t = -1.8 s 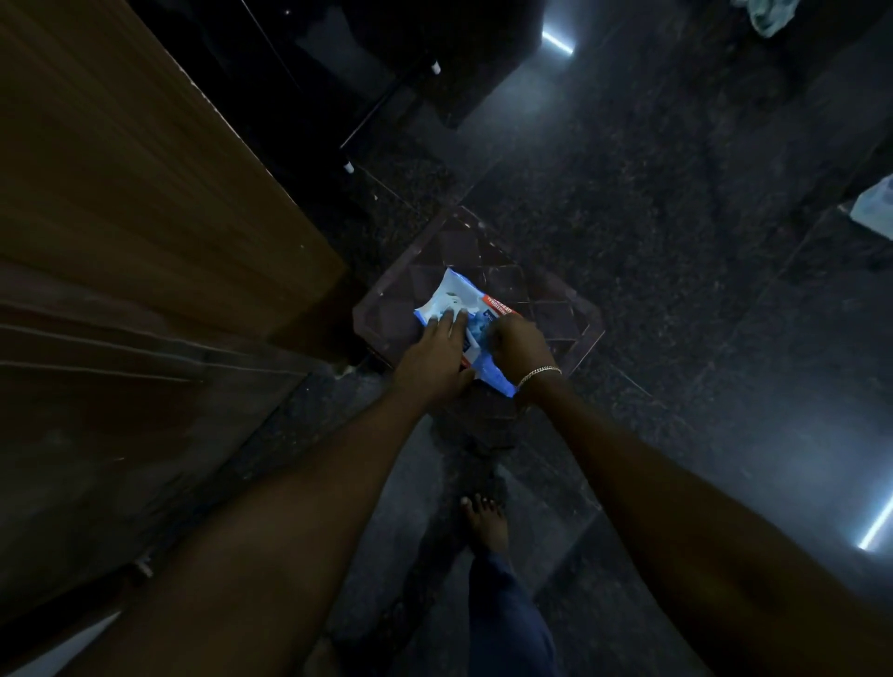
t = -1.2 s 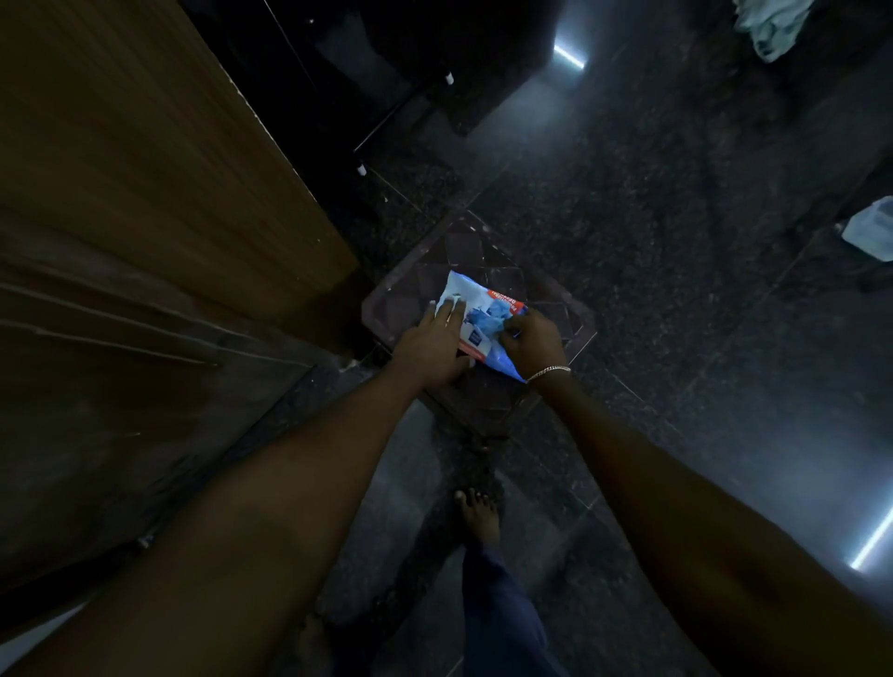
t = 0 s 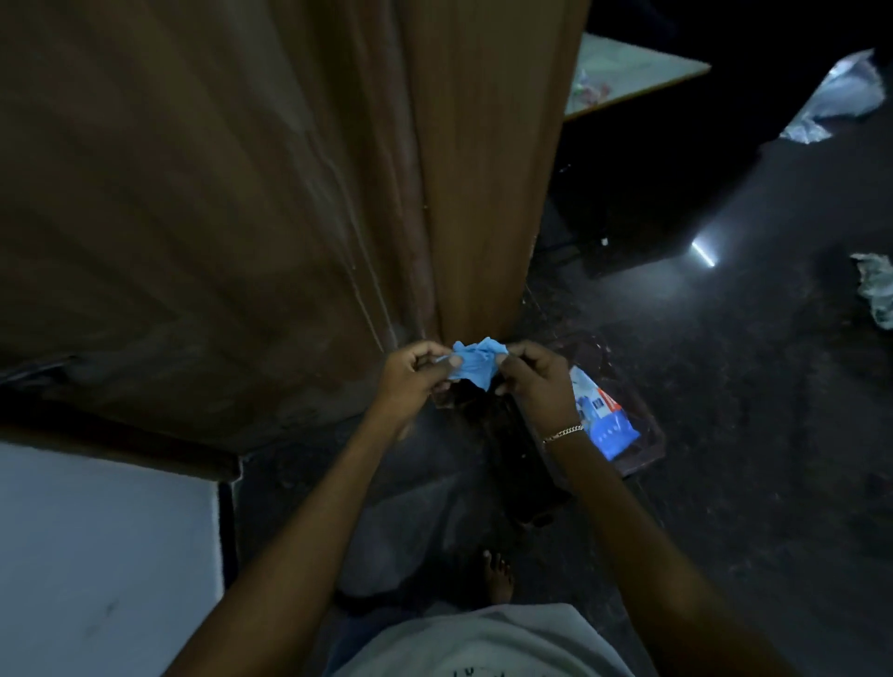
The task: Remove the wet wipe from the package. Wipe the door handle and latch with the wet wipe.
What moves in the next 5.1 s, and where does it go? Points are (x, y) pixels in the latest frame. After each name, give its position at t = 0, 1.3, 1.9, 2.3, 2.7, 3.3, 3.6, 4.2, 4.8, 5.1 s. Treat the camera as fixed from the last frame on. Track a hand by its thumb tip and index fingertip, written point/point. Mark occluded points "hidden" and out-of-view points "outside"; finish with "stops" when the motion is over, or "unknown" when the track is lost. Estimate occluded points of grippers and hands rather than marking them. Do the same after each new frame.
blue wet wipe: (477, 362) outside outside outside outside outside outside outside outside outside
left hand: (458, 365)/(456, 367) outside outside outside outside outside outside outside outside outside
right hand: (498, 356)/(494, 361) outside outside outside outside outside outside outside outside outside

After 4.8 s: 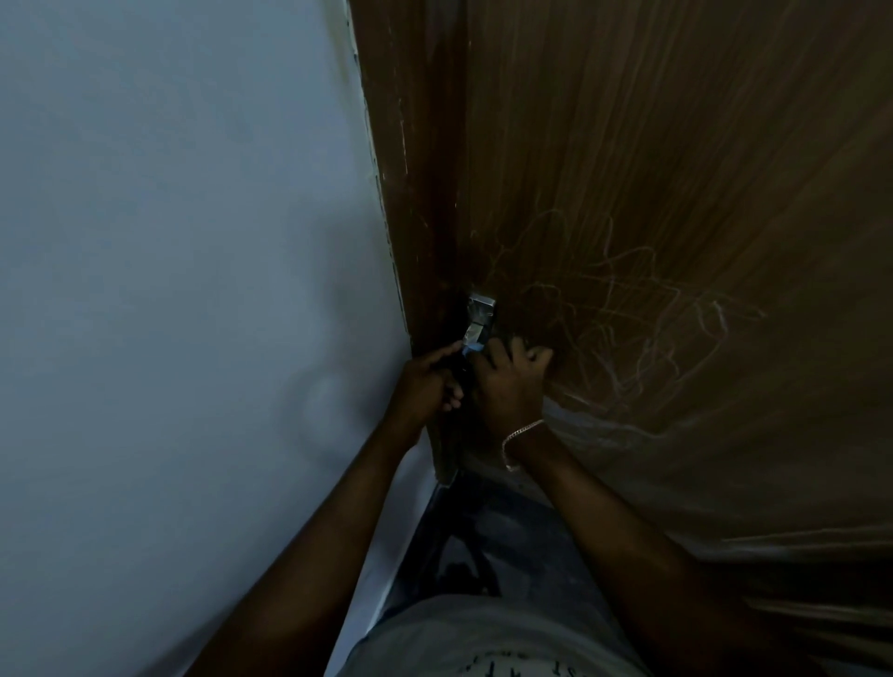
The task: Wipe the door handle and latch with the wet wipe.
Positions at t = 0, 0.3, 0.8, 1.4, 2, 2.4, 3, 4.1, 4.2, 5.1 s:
blue wet wipe: (473, 348) (472, 344) (468, 349) (503, 364) (468, 346) (503, 358) (529, 368) (494, 359) (496, 359) (469, 337)
right hand: (475, 368)/(478, 352) (476, 364)/(478, 352) (470, 367)/(476, 361) (513, 381)/(509, 365) (470, 370)/(474, 360) (508, 382)/(509, 367) (547, 371)/(538, 364) (507, 371)/(496, 359) (511, 370)/(498, 356) (471, 368)/(476, 342)

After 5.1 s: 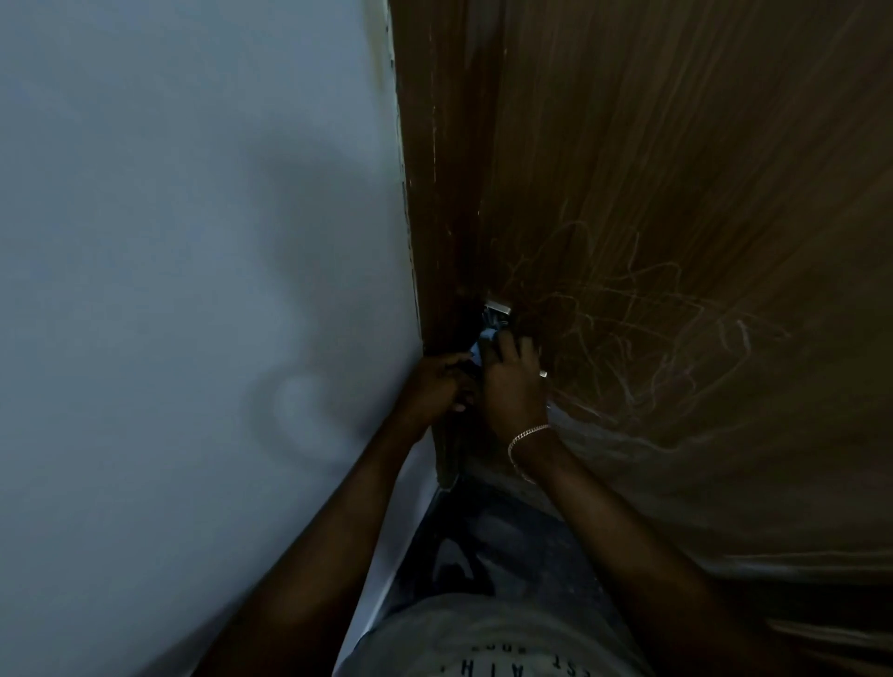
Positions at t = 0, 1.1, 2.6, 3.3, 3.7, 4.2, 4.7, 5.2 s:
blue wet wipe: (481, 345) hidden (484, 325) (480, 307) (476, 305) (502, 331) (501, 324) (498, 341)
left hand: (467, 375)/(481, 356) (457, 379)/(472, 374) (461, 389)/(472, 378) (461, 376)/(472, 373) (459, 379)/(471, 377) (453, 381)/(466, 378) (455, 382)/(468, 380) (457, 376)/(470, 372)
right hand: (483, 376)/(488, 351) (471, 382)/(477, 367) (496, 345)/(489, 323) (488, 338)/(484, 321) (487, 332)/(483, 319) (510, 354)/(508, 336) (510, 335)/(505, 322) (513, 342)/(510, 337)

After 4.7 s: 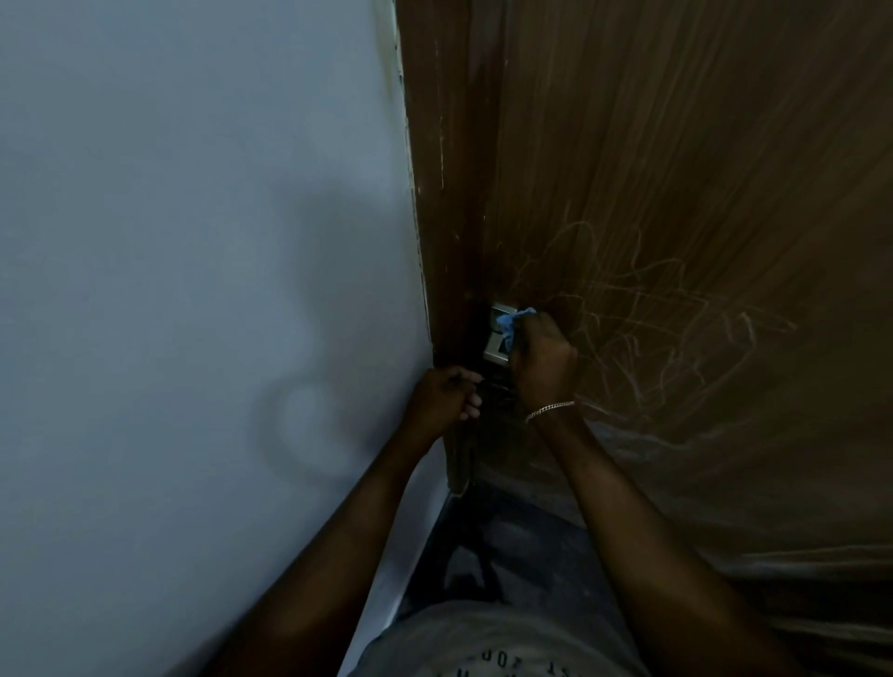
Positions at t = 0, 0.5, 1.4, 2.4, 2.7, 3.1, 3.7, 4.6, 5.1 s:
blue wet wipe: (509, 325) (507, 342) (485, 306) (497, 301) (503, 312) (508, 334) (510, 336) (516, 342) (545, 424)
left hand: (465, 383)/(479, 381) (468, 377)/(481, 373) (474, 374)/(485, 371) (475, 371)/(487, 369) (473, 372)/(484, 369) (469, 376)/(482, 374) (466, 375)/(479, 374) (474, 395)/(484, 393) (498, 415)/(493, 404)
right hand: (519, 336)/(514, 323) (522, 342)/(519, 338) (501, 327)/(488, 309) (502, 332)/(496, 310) (515, 339)/(509, 313) (521, 338)/(515, 337) (523, 338)/(518, 335) (533, 342)/(529, 345) (551, 430)/(545, 413)

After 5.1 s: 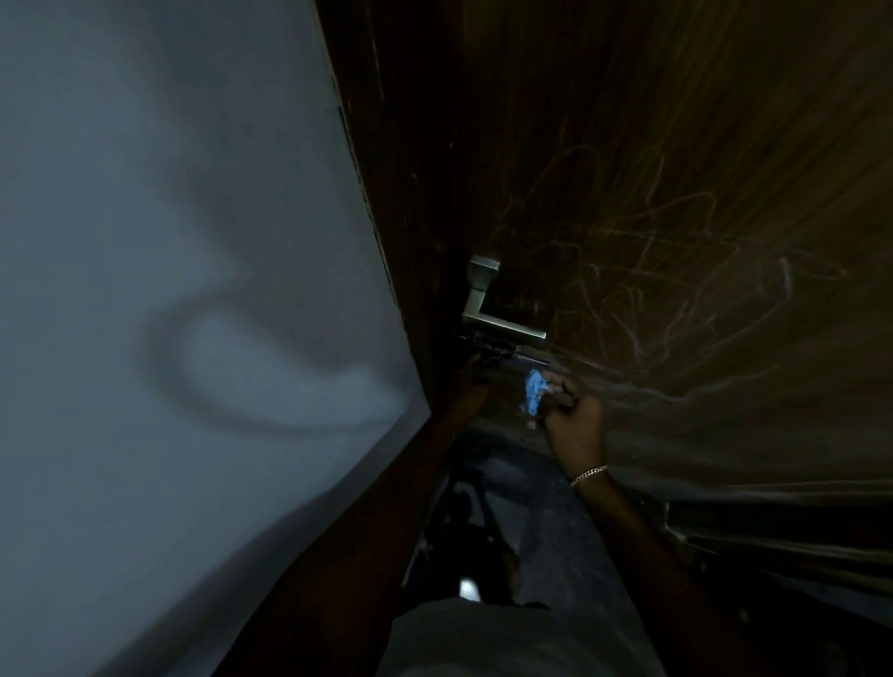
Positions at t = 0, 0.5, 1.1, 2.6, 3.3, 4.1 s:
blue wet wipe: (536, 389) (529, 399) (493, 395) (494, 380) (491, 375) hidden
left hand: (483, 379)/(477, 366) (476, 380)/(479, 376) (466, 394)/(474, 384) (474, 397)/(475, 388) (477, 394)/(475, 387) (469, 396)/(476, 388)
right hand: (542, 395)/(536, 378) (540, 391)/(531, 387) (495, 395)/(491, 384) (508, 388)/(494, 375) (508, 376)/(502, 364) (491, 377)/(493, 377)

